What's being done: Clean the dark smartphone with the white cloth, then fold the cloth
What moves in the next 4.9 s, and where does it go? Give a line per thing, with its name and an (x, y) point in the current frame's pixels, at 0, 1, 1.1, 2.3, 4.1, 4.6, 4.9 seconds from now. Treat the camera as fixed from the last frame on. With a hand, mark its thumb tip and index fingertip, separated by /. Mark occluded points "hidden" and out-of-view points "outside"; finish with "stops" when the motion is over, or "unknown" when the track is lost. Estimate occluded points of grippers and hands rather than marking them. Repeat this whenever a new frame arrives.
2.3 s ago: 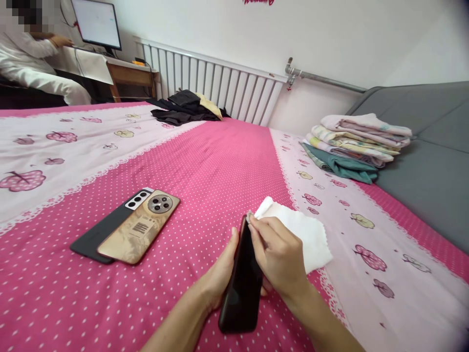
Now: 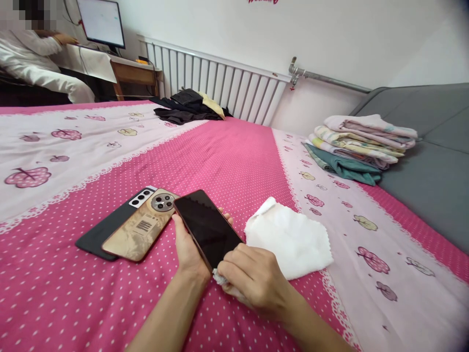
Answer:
dark smartphone in a brown case: (209, 232) (209, 222) (210, 222) (210, 223) (253, 248) (248, 250) (241, 244)
white cleaning cloth: (289, 240) (291, 238) (291, 238) (293, 236) (289, 232) (290, 237) (304, 233)
left hand: (180, 214)/(217, 209) (189, 207)/(228, 207) (189, 206)/(227, 207) (185, 208)/(228, 208) (259, 246)/(265, 232) (236, 232)/(265, 252) (220, 220)/(261, 242)
right hand: (223, 270)/(223, 279) (235, 254)/(237, 257) (242, 248)/(239, 254) (238, 249)/(226, 250) (277, 217)/(270, 204) (278, 212)/(272, 199) (265, 218)/(259, 212)

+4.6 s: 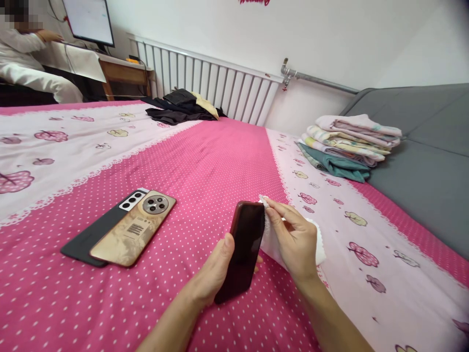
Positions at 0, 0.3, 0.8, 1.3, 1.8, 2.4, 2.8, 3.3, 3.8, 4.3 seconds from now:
dark smartphone in a brown case: (242, 250) (234, 245) (227, 240) (239, 251) (226, 241) (225, 233) (231, 244) (245, 247) (232, 230) (233, 238)
white cleaning cloth: (282, 237) (296, 232) (293, 227) (281, 235) (291, 229) (281, 236) (283, 234) (282, 233) (289, 232) (292, 236)
left hand: (229, 233)/(258, 253) (213, 221)/(255, 242) (203, 216)/(250, 229) (218, 220)/(261, 251) (208, 215)/(247, 230) (218, 219)/(236, 235) (226, 221)/(239, 239) (264, 252)/(255, 218) (234, 244)/(225, 207) (231, 249)/(229, 215)
right hand: (270, 211)/(265, 199) (258, 218)/(252, 212) (250, 227)/(244, 227) (268, 215)/(266, 208) (249, 232)/(246, 245) (223, 271)/(213, 268) (235, 251)/(225, 247) (269, 224)/(261, 214) (262, 221)/(254, 218) (247, 224)/(241, 222)

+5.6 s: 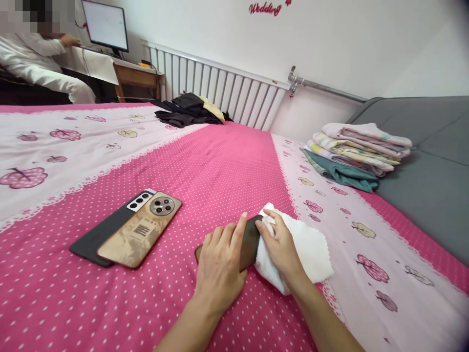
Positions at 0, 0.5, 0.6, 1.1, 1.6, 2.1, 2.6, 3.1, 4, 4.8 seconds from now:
dark smartphone in a brown case: (243, 244) (244, 219) (222, 256) (219, 253) (227, 262) (217, 253) (208, 247) (229, 269) (227, 270) (224, 275)
white cleaning cloth: (299, 249) (290, 252) (290, 254) (293, 253) (290, 253) (284, 255) (280, 253) (284, 253) (283, 250) hidden
left hand: (239, 260)/(245, 216) (270, 266)/(231, 207) (272, 272)/(247, 214) (197, 215)/(233, 214) (213, 220)/(243, 228) (202, 219)/(241, 223) (189, 216)/(230, 214) (219, 224)/(248, 219) (218, 224)/(241, 219) (215, 225)/(231, 234)
right hand: (258, 222)/(261, 212) (258, 220)/(246, 223) (248, 227)/(236, 232) (326, 203)/(348, 198) (236, 259)/(242, 249) (239, 270)/(228, 266) (214, 310)/(204, 254) (225, 274)/(229, 222) (220, 296)/(223, 229) unknown

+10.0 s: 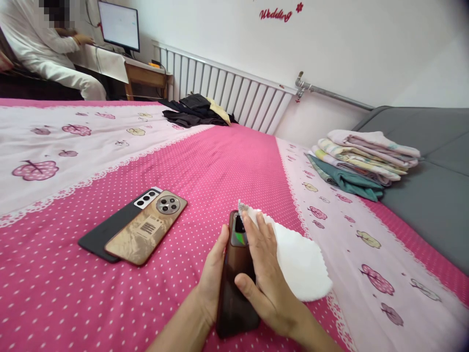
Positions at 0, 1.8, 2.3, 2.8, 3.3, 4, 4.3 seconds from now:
dark smartphone in a brown case: (237, 274) hidden (268, 286) (263, 261) (246, 243) (206, 239) (208, 231)
white cleaning cloth: (295, 257) (292, 256) (296, 249) (296, 262) (290, 262) (282, 263) (285, 262)
right hand: (234, 277)/(246, 222) (267, 295)/(288, 249) (281, 268)/(255, 258) (278, 242)/(262, 219) (261, 240)/(247, 230) (243, 254)/(250, 271) (249, 243)/(248, 252)

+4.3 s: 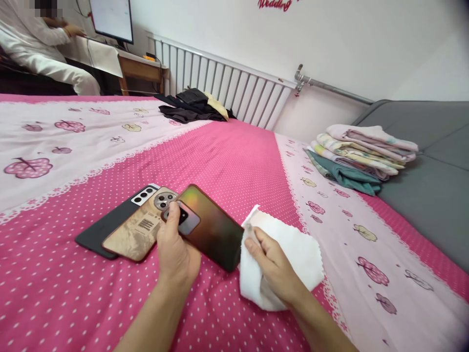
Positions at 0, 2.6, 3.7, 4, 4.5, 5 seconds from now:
dark smartphone in a brown case: (206, 227) (236, 238) (243, 254) (237, 249) (231, 251) (232, 253)
white cleaning cloth: (282, 256) (275, 263) (282, 256) (285, 256) (281, 256) (281, 251)
left hand: (176, 201)/(176, 196) (211, 222)/(206, 222) (211, 217)/(214, 211) (219, 212)/(233, 218) (228, 215)/(237, 232) (230, 217)/(240, 233)
right hand: (247, 238)/(245, 246) (294, 227)/(262, 228) (272, 219)/(273, 256) (256, 238)/(266, 259) (243, 267)/(252, 275) (256, 267)/(261, 246)

